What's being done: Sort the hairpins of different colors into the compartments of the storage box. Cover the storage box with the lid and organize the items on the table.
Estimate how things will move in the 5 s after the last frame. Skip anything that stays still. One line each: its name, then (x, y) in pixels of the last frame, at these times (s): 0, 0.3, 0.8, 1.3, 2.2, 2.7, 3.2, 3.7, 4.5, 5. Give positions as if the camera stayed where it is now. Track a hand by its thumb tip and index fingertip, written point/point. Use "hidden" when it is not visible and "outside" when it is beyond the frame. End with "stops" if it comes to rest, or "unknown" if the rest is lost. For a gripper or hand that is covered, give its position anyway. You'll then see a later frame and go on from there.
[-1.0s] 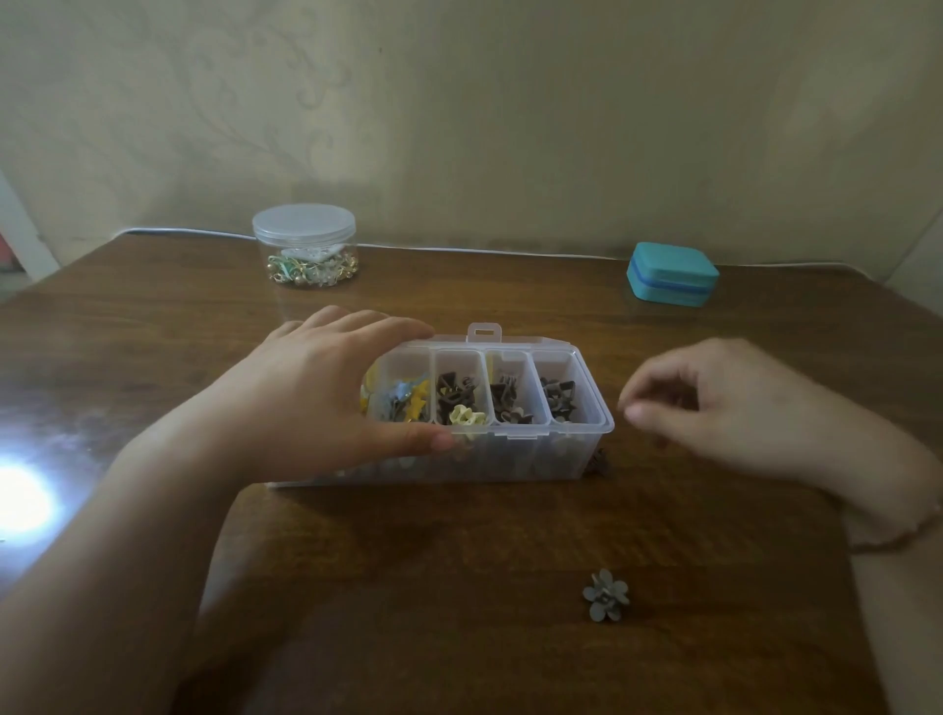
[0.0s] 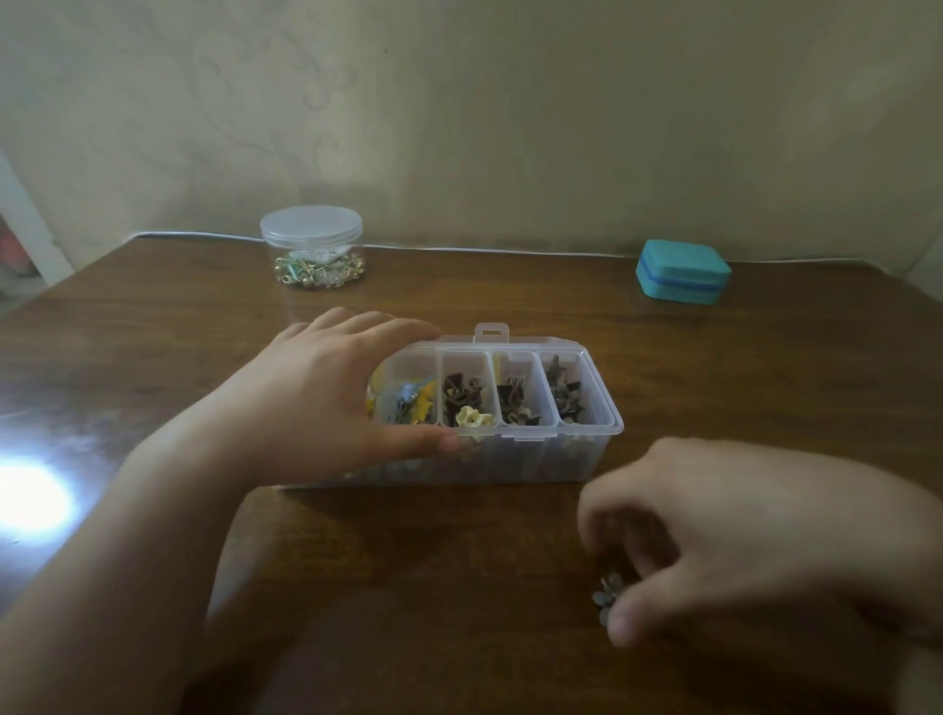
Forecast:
gray flower hairpin: (609, 597) (631, 356) (571, 406) hidden hidden hidden hidden hidden hidden hidden
clear storage box with yellow handle: (449, 419) (449, 419) (449, 419) (443, 407) (476, 350) (515, 306) (516, 273) (487, 230) (485, 219) (485, 219)
round clear jar of jewelry: (314, 248) (314, 248) (314, 248) (314, 248) (314, 248) (314, 248) (314, 248) (314, 248) (323, 206) (457, 175)
small teal case: (682, 271) (682, 271) (682, 271) (682, 271) (682, 271) (682, 271) (682, 271) (682, 271) (674, 262) (569, 149)
left hand: (463, 437)/(446, 326) (467, 434)/(447, 322) (297, 243)/(307, 304) (206, 185)/(285, 260) (424, 388)/(426, 304) (482, 282)/(458, 278) (531, 232)/(506, 231) (469, 234)/(471, 220) (363, 205)/(322, 178) (486, 185)/(457, 146)
right hand: (608, 643)/(582, 562) (603, 385)/(604, 364) (635, 294)/(591, 311) (720, 255)/(618, 283) (539, 400)/(562, 327) (545, 252)/(536, 245) (509, 372)/(490, 283) (537, 238)/(530, 219) (637, 288)/(680, 255) (540, 177)/(579, 145)

